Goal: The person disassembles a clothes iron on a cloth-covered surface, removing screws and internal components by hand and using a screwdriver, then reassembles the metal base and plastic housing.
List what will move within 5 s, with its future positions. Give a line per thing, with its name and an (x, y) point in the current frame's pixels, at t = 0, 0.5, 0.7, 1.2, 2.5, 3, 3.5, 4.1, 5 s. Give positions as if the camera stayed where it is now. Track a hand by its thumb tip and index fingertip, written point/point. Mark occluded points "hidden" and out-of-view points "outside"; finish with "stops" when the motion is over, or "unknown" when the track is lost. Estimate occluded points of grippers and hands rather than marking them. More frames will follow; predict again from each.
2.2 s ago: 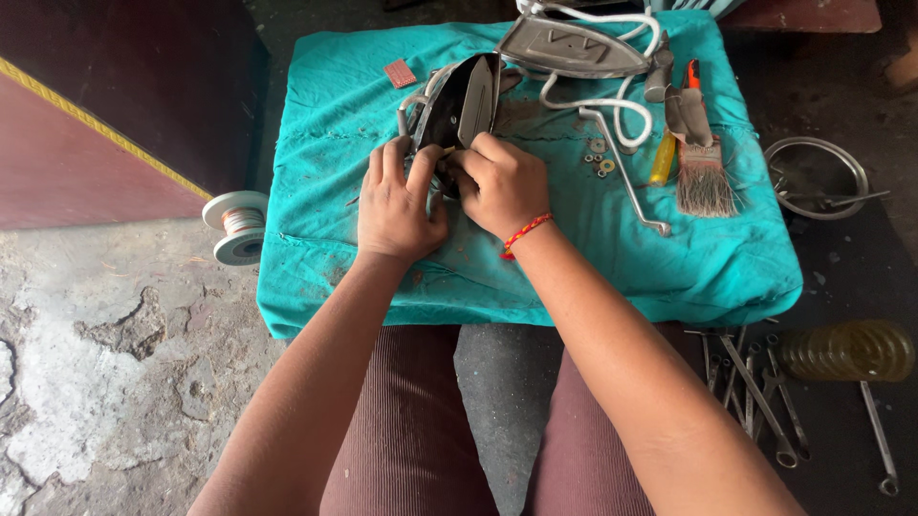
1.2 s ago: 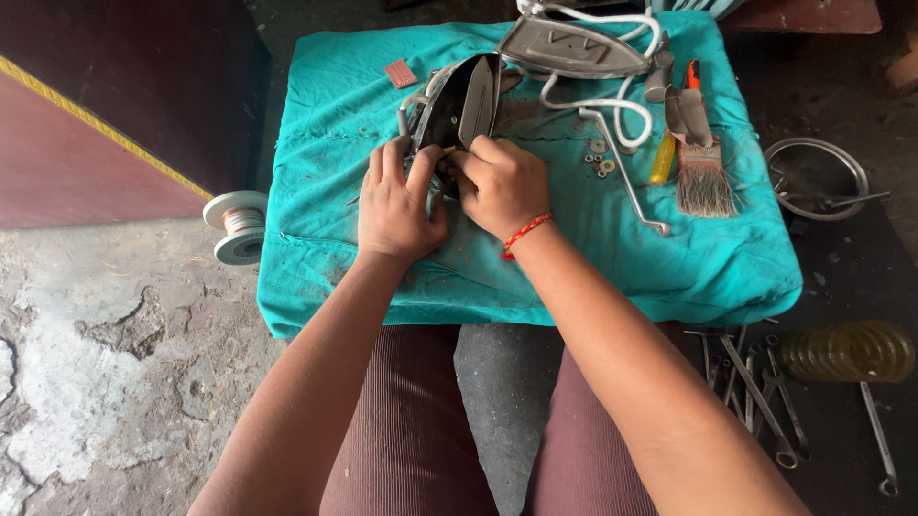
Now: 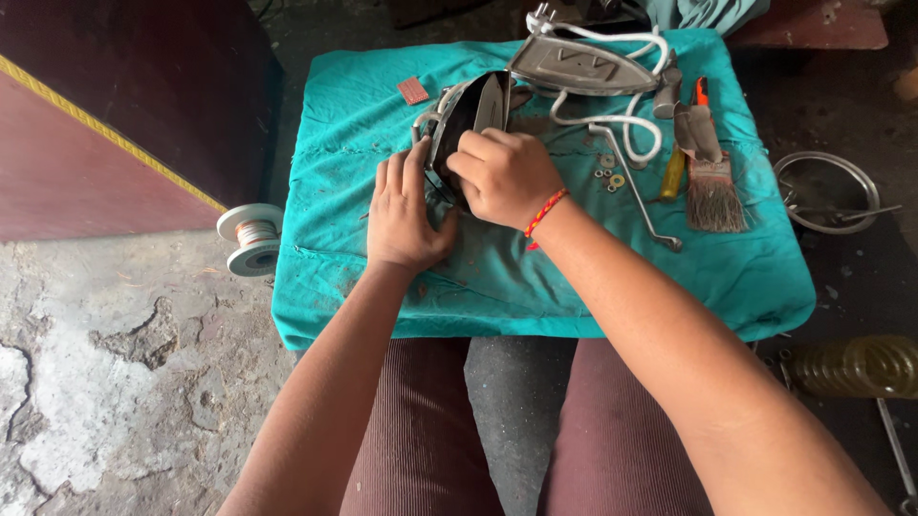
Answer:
left hand: (450, 210)/(421, 139) (452, 204)/(428, 145) (456, 197)/(427, 145) (456, 187)/(432, 140) (450, 187)/(428, 137) (438, 165)/(429, 131) (433, 157)/(428, 131) (455, 168)/(426, 129) (450, 155)/(422, 120)
right hand: (462, 170)/(460, 170) (461, 174)/(451, 164) (470, 172)/(452, 162) (469, 163)/(460, 146) (458, 170)/(465, 163) (445, 167)/(457, 160) (518, 139)/(525, 121) (504, 146)/(503, 115) (491, 155)/(495, 113)

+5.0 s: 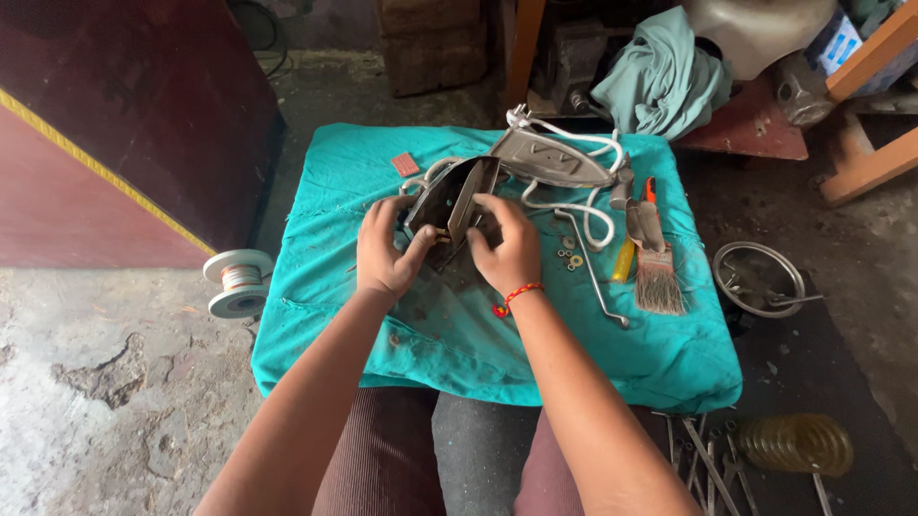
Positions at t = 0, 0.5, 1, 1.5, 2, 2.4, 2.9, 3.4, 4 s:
metal clothes iron housing with black handle and attached heating plate: (452, 206) (442, 194) (438, 176) (458, 188) stops
left hand: (434, 229)/(412, 197) (395, 204)/(396, 182) (391, 201)/(399, 185) (452, 233)/(414, 187) (435, 224)/(416, 202) (430, 218)/(416, 199) (428, 218)/(413, 199) (425, 217)/(414, 197) (420, 219)/(416, 198)
right hand: (470, 231)/(476, 196) (489, 213)/(500, 188) (473, 210)/(466, 203) (479, 209)/(475, 194) (466, 223)/(471, 198) (458, 226)/(470, 200) (463, 226)/(469, 200) (474, 225)/(469, 203) (482, 220)/(471, 199)

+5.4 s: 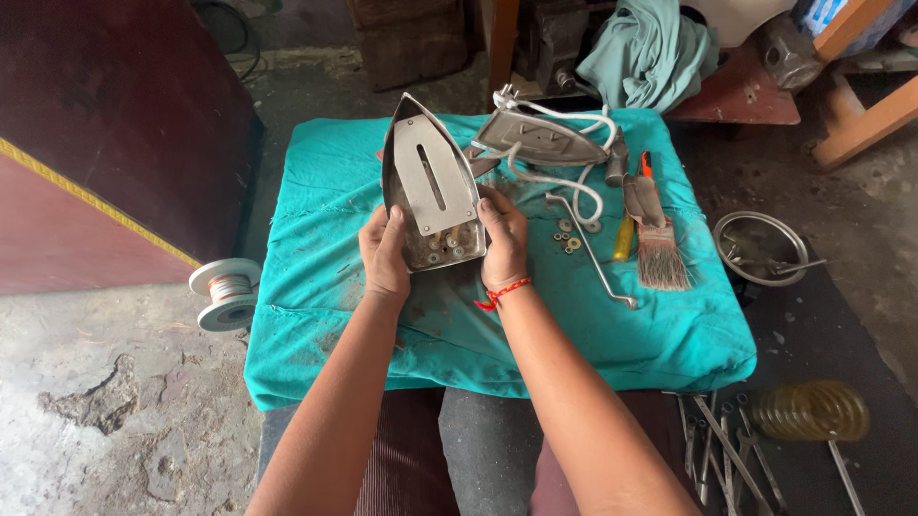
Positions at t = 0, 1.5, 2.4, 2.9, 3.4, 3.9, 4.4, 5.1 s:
metal clothes iron housing with black handle and attached heating plate: (432, 186) (423, 180) (420, 176) (422, 174) (422, 173) (421, 170) (406, 179) (402, 177)
left hand: (396, 210)/(412, 201) (397, 208)/(406, 189) (403, 207)/(410, 191) (416, 212)/(411, 189) (432, 231)/(409, 184) (426, 227)/(407, 184) (381, 205)/(394, 190) (372, 211)/(398, 198)
right hand: (484, 204)/(467, 189) (463, 221)/(476, 189) (453, 222)/(444, 218) (454, 224)/(450, 222) (442, 231)/(451, 226) (457, 220)/(452, 210) (463, 237)/(460, 204) (440, 244)/(435, 199)

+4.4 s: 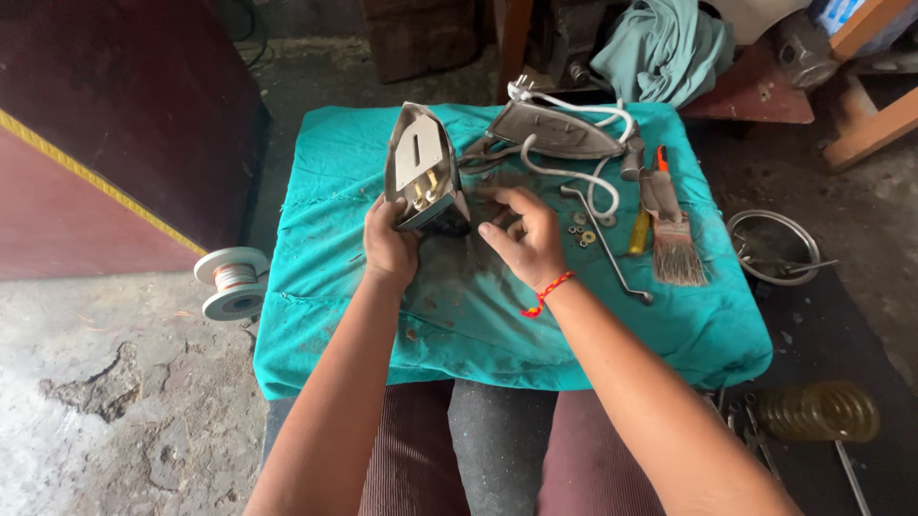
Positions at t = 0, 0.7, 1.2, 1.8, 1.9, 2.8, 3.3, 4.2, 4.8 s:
metal clothes iron housing with black handle and attached heating plate: (425, 172) (423, 169) (427, 168) (458, 165) (458, 165) (468, 162) stops
left hand: (399, 197)/(412, 183) (389, 203)/(415, 190) (406, 214)/(417, 181) (447, 215)/(420, 170) (449, 213)/(420, 169) (457, 217)/(433, 170) stops
right hand: (483, 232)/(480, 198) (461, 237)/(458, 192) (462, 233)/(459, 184) (483, 236)/(475, 206) (483, 236)/(477, 204) (497, 238)/(494, 217) (501, 243)/(491, 219) (506, 245)/(490, 219) (515, 237)/(517, 186)

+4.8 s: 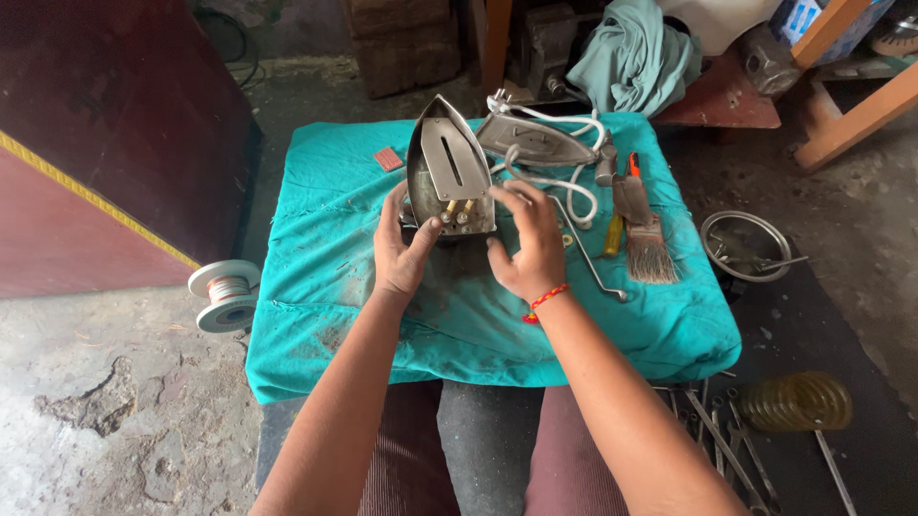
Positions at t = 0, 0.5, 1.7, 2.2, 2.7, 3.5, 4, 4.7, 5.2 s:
metal clothes iron housing with black handle and attached heating plate: (449, 171) (449, 172) (432, 163) (439, 150) (454, 172) (440, 181) (440, 192) (440, 191) (454, 176)
left hand: (440, 219)/(414, 181) (441, 222)/(416, 182) (444, 232)/(442, 205) (449, 232)/(437, 212) (436, 231)/(429, 207) (427, 241)/(420, 188) (422, 242)/(413, 197) (420, 214)/(394, 191) (423, 205)/(405, 185)
right hand: (496, 238)/(495, 190) (502, 234)/(501, 192) (471, 193)/(462, 162) (485, 189)/(476, 142) (503, 199)/(490, 164) (488, 214)/(486, 166) (477, 224)/(489, 185) (470, 222)/(494, 191) (506, 211)/(524, 187)

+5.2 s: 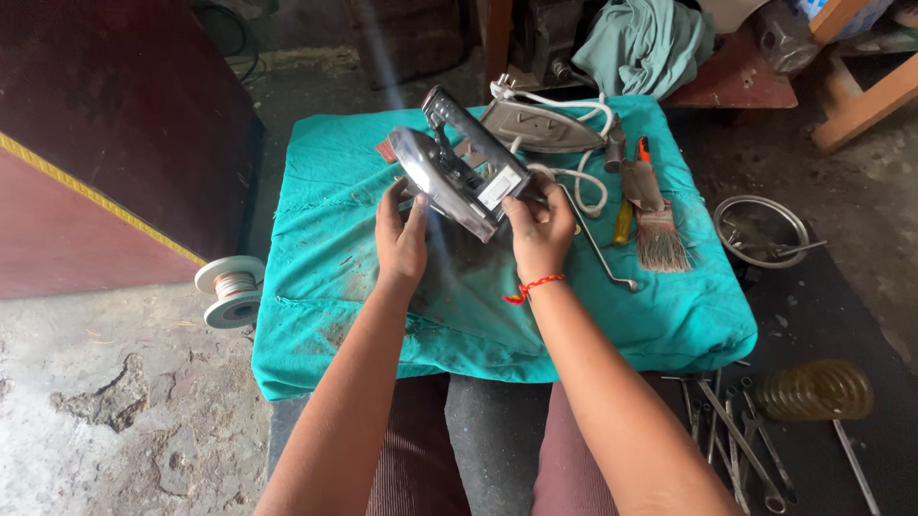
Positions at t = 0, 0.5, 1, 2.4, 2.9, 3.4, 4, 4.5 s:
metal clothes iron housing with black handle and attached heating plate: (455, 166) (464, 150) (464, 151) (496, 133) (498, 132) (488, 140) (479, 150) (483, 146)
left hand: (423, 197)/(405, 177) (430, 205)/(405, 192) (423, 211)/(408, 194) (440, 209)/(401, 176) (459, 223)/(386, 163) (440, 212)/(396, 173) (429, 194)/(413, 161) (428, 192)/(406, 166)
right hand: (509, 200)/(527, 176) (522, 198)/(532, 173) (522, 195)/(527, 174) (542, 186)/(533, 175) stops

